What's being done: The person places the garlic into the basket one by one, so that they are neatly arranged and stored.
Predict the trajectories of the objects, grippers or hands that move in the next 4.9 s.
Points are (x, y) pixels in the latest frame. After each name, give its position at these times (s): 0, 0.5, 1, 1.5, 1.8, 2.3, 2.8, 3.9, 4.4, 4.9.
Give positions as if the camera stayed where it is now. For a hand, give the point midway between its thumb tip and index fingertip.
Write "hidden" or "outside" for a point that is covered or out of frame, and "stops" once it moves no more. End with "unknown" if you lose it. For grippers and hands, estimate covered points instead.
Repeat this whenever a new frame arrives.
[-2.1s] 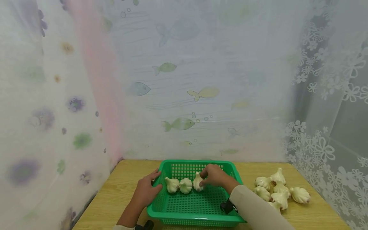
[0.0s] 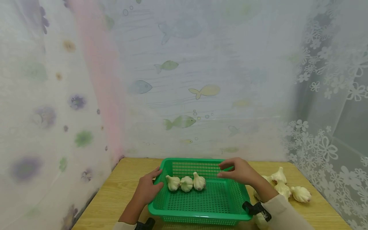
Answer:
white garlic bulb: (272, 208) (272, 208) (272, 208) (272, 208) (272, 208) (272, 208) (272, 208) (268, 207) (268, 206) (270, 200)
right hand: (216, 171) (238, 176) (257, 183) (267, 188) (268, 193) (267, 200) (266, 203) (265, 206) (265, 203) (267, 196)

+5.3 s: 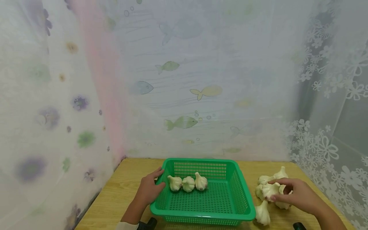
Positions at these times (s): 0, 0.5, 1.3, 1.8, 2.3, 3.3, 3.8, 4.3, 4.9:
white garlic bulb: (270, 192) (258, 181) (243, 171) (232, 169) (223, 167) (215, 173) (215, 177) (215, 180) (215, 181)
right hand: (268, 189) (256, 179) (241, 169) (230, 166) (221, 165) (212, 172) (211, 175) (211, 177) (213, 181)

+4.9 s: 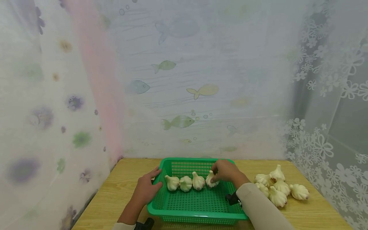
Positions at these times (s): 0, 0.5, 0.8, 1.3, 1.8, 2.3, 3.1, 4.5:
right hand: (210, 180) (209, 177) (211, 178) (208, 173) (211, 165) (221, 164) (244, 176) (257, 200)

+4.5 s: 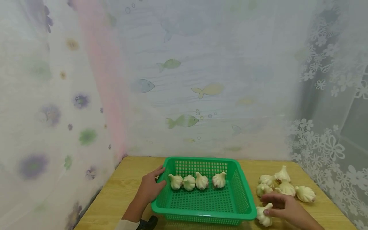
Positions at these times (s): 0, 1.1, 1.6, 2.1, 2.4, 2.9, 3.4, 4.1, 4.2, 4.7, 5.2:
white garlic bulb: (264, 215) (263, 219) (263, 213) (263, 199) (263, 191) (255, 179) (242, 172) (229, 173) (227, 173) (216, 174) (205, 178)
right hand: (261, 201) (260, 210) (262, 205) unknown

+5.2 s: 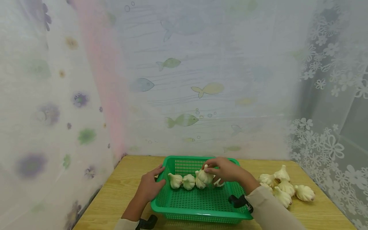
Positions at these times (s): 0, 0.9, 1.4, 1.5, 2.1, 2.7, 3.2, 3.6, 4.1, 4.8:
white garlic bulb: (205, 176) (187, 186) (181, 187) (179, 187) (175, 190) stops
right hand: (202, 170) (186, 186) (180, 188) (179, 188) (174, 190) (175, 189) (175, 187) (176, 184) (182, 182) (210, 178)

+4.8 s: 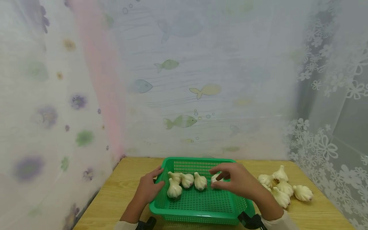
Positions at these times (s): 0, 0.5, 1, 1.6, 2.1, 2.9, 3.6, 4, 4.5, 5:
white garlic bulb: (281, 199) (281, 199) (281, 199) (281, 199) (280, 199) (281, 198) (282, 190) (276, 182) (259, 171) (242, 167)
right hand: (208, 179) (240, 174) (270, 173) (279, 183) (277, 188) (276, 191) (277, 183) (272, 176) (257, 166) (240, 161)

